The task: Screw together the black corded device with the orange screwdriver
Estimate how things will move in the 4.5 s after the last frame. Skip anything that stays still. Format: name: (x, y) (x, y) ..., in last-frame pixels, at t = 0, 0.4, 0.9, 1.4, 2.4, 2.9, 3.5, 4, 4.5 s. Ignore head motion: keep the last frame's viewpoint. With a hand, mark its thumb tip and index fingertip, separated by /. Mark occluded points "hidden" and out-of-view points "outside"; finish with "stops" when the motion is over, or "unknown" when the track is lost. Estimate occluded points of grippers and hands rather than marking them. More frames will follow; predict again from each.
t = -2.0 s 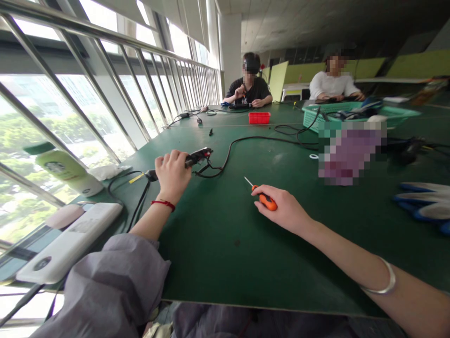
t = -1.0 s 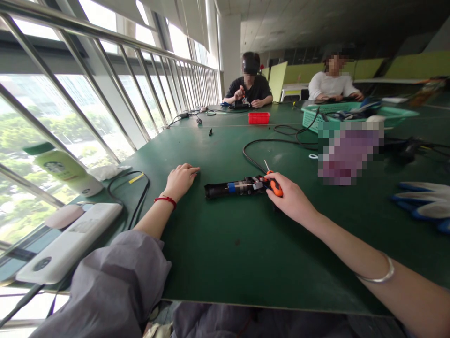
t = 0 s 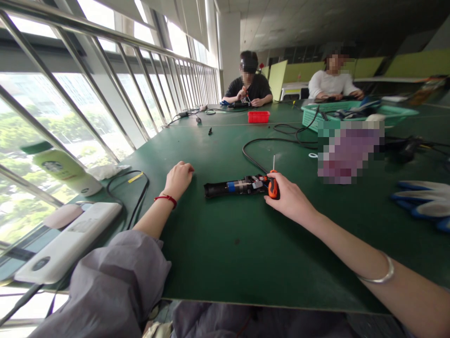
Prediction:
black corded device: (238, 187) (234, 190) (232, 191) (232, 191) (231, 184) (231, 184) (231, 184) (228, 182) (228, 181)
orange screwdriver: (273, 183) (268, 185) (262, 189) (262, 189) (257, 190) (258, 191) (261, 187) (286, 186) (277, 195)
left hand: (190, 172)/(194, 173) (239, 180)/(244, 181) (243, 190)/(250, 191) (238, 192)/(246, 194) (239, 187)/(243, 185) (245, 191)/(247, 188) (244, 191)/(249, 185) (240, 190)/(240, 190) (240, 191)/(242, 183)
right hand: (266, 197)/(267, 178) (260, 201)/(262, 182) (257, 204)/(255, 186) (257, 205)/(254, 186) (253, 207)/(250, 188) (253, 208)/(249, 187) (257, 197)/(253, 182) (290, 181)/(291, 187) (281, 195)/(281, 197)

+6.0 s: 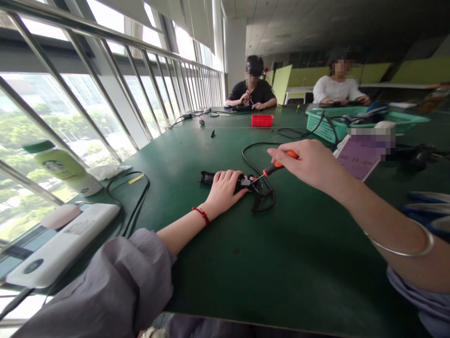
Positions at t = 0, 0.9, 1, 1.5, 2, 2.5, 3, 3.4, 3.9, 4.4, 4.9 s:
right hand: (271, 154)/(275, 163) (272, 164)/(271, 153) (272, 157)/(275, 161) (274, 165)/(270, 150) (272, 155)/(275, 165) (274, 164)/(272, 151) (275, 158)/(273, 163) (275, 165)/(272, 158) (278, 170)/(275, 157) (278, 157)/(280, 164) (277, 160)/(277, 164)

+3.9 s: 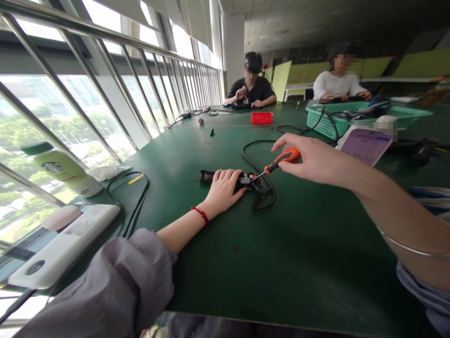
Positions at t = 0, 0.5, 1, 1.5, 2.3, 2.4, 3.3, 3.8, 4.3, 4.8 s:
orange screwdriver: (276, 164) (278, 165) (277, 166) (276, 165) (276, 165) (274, 161) (272, 162) (272, 155) (270, 157) (268, 159)
right hand: (278, 167)/(274, 154) (277, 153)/(280, 161) (276, 157)/(276, 161) (275, 166)/(274, 154) (274, 155)/(274, 160) (275, 163)/(270, 152) (269, 157)/(270, 157) (277, 149)/(274, 149) (273, 154)/(271, 156) (267, 158)/(265, 149)

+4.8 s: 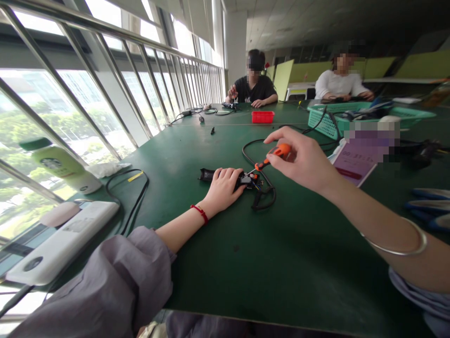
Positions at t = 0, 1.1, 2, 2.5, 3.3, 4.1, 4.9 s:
orange screwdriver: (269, 159) (263, 156) (271, 166) (268, 162) (268, 160) (271, 164) (260, 165)
right hand: (268, 157)/(266, 148) (261, 160)/(266, 137) (259, 160)/(264, 149) (261, 162)/(261, 144) (259, 162)/(267, 132) (258, 159)/(265, 145) (258, 168)/(260, 159)

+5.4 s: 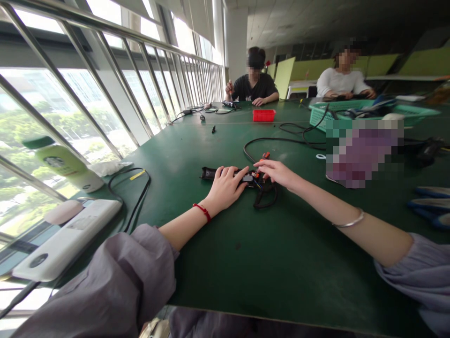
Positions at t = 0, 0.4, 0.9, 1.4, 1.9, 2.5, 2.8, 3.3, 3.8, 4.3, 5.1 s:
orange screwdriver: (262, 162) (268, 168) (271, 163) (288, 149) (280, 157) (282, 162) (283, 166) (278, 166) (287, 166) (288, 178) (290, 178)
right hand: (260, 171)/(255, 168) (265, 167)/(264, 166) (262, 166)/(269, 164) (267, 152)/(270, 157) (261, 167)/(261, 164) (264, 172)/(261, 165) (262, 176)/(262, 162) (261, 175)/(267, 162) (266, 173)/(271, 166) (267, 178)/(271, 168) (268, 176)/(273, 164)

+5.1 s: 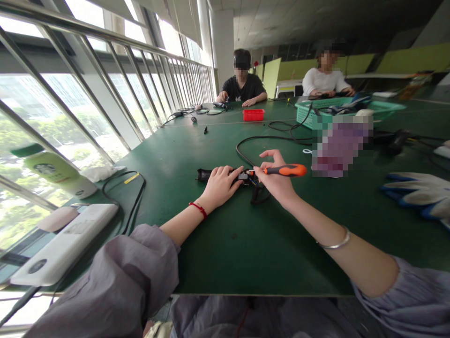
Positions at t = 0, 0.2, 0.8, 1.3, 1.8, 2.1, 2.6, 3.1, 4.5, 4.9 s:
black corded device: (228, 177) (228, 176) (227, 176) (228, 176) (228, 176) (228, 176) (227, 176) (227, 176) (227, 176) (207, 174)
orange screwdriver: (277, 171) (277, 168) (275, 165) (277, 169) (276, 169) (274, 175) (279, 169) (280, 168) (275, 170) (257, 181)
left hand: (242, 181)/(243, 168) (242, 181)/(243, 168) (242, 181)/(243, 168) (242, 181)/(243, 168) (242, 181)/(243, 168) (242, 181)/(243, 167) (242, 181)/(243, 168) (242, 181)/(243, 168) (237, 184)/(236, 164) (214, 181)/(207, 175)
right hand: (257, 170)/(262, 159) (258, 171)/(262, 160) (256, 173)/(262, 162) (255, 170)/(259, 163) (255, 170)/(259, 167) (254, 173)/(261, 164) (257, 162)/(260, 175) (257, 162)/(261, 178) (261, 161)/(260, 171) (244, 176)/(242, 181)

